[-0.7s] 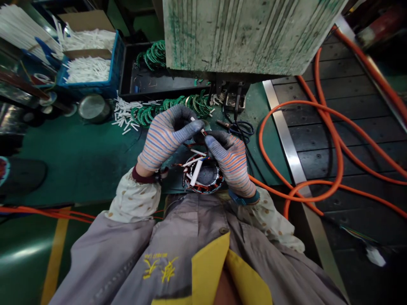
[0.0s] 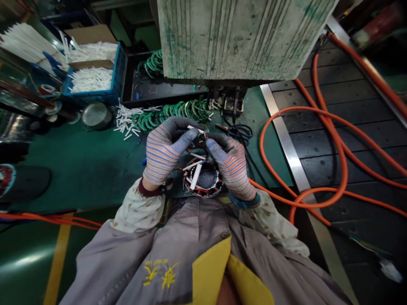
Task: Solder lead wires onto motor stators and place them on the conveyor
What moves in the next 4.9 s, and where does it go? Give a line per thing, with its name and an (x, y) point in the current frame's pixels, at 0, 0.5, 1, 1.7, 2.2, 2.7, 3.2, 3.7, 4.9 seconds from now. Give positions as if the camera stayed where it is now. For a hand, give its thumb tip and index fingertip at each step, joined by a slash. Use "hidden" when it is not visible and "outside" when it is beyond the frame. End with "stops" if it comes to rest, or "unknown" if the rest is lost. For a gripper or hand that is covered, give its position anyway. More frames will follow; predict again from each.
black soldering iron: hidden hidden hidden hidden (238, 130) (231, 138) (219, 141) (228, 146) hidden
curved green circuit board: (197, 130) (198, 130) (206, 135) (203, 135) (207, 131) (203, 129) (203, 130) (200, 130) hidden
left hand: (207, 128)/(196, 130) (211, 127)/(199, 129) (219, 134)/(202, 136) (200, 147)/(202, 135) (206, 138)/(204, 140) (202, 137)/(198, 138) (198, 137)/(197, 135) (198, 137)/(195, 138) (201, 139)/(196, 139)
right hand: (202, 138)/(200, 137) (200, 138)/(198, 140) (203, 145)/(200, 146) (212, 189)/(212, 153) (242, 113)/(223, 118) (221, 128)/(219, 124) (204, 133)/(207, 132) (215, 150)/(213, 149) unknown

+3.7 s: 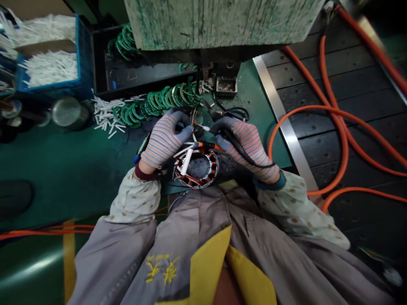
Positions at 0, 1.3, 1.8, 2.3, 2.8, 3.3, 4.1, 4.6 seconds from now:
black soldering iron: (226, 134) hidden (229, 155) (229, 155) (232, 153) (229, 141) (231, 151) (227, 157)

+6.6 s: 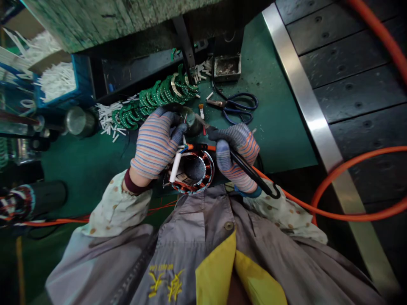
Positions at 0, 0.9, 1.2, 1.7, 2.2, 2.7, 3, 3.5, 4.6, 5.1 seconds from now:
black soldering iron: (226, 146) (224, 155) (223, 156) (221, 158) (204, 135) (225, 152) (218, 158) (216, 157) (210, 134) (221, 141)
right hand: (218, 142)/(205, 140) (204, 154)/(200, 148) unknown

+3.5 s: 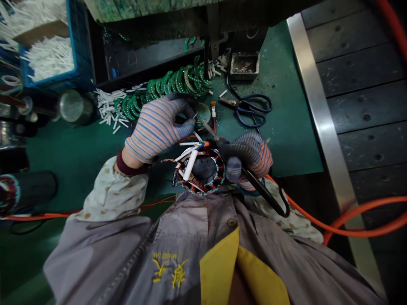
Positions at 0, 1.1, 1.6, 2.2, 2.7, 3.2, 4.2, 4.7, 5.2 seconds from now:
black soldering iron: (235, 158) (222, 134) (236, 141) (238, 158) (238, 157) (243, 150) hidden hidden (236, 154)
left hand: (191, 121)/(189, 119) (193, 119)/(192, 119) (192, 117)/(191, 117) (191, 119)/(191, 119) (190, 121)/(190, 118) (191, 118)/(189, 117) (187, 118)/(186, 115) stops
right hand: (225, 161)/(218, 151) (207, 127)/(198, 112) (222, 137)/(214, 131) (228, 156)/(216, 150) (227, 155)/(216, 149) (231, 143)/(218, 137) unknown

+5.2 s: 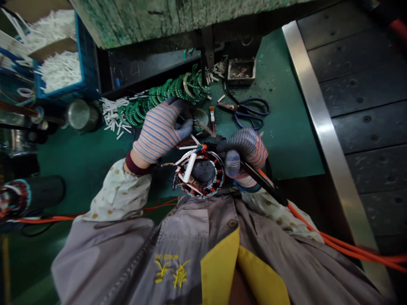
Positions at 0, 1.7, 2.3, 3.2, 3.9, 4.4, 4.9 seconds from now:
black soldering iron: (235, 157) (245, 77) hidden hidden hidden hidden hidden
dark blue-handled scissors: (246, 111) (246, 111) (232, 135) (236, 137) (227, 128) (251, 125) (242, 126)
curved green circuit board: hidden (190, 124) (176, 124) (180, 125) (189, 140) stops
blue and black marker pen: hidden hidden (131, 159) (131, 159) (131, 159) (131, 159) (153, 143)
left hand: (186, 120)/(186, 118) (186, 117)/(185, 120) (191, 123)/(181, 123) (196, 127)/(185, 128) (176, 118)/(180, 106) (176, 110)/(180, 94) (159, 147)/(157, 140)
right hand: (216, 153)/(212, 154) (229, 91)/(232, 73) (231, 140)/(225, 123) (228, 140)/(223, 130) (197, 131)/(208, 128) (231, 133)/(234, 116) (214, 187)/(198, 182)

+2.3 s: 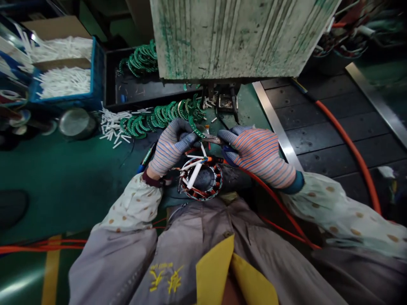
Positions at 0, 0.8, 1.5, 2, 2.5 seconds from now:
dark blue-handled scissors: (226, 147) (229, 149) (224, 140) (238, 141) (231, 142)
curved green circuit board: (196, 130) (198, 131) (205, 142) stops
blue and black marker pen: (147, 158) (147, 158) (147, 158) (147, 158) (154, 152)
left hand: (202, 132)/(188, 134) (204, 136)/(192, 138) (190, 127)/(190, 120) (189, 122)/(189, 112) (159, 157)/(156, 151)
right hand: (226, 150)/(220, 138) (223, 151)/(218, 143) (204, 140)/(208, 139) (225, 145)/(225, 134) (212, 193)/(197, 189)

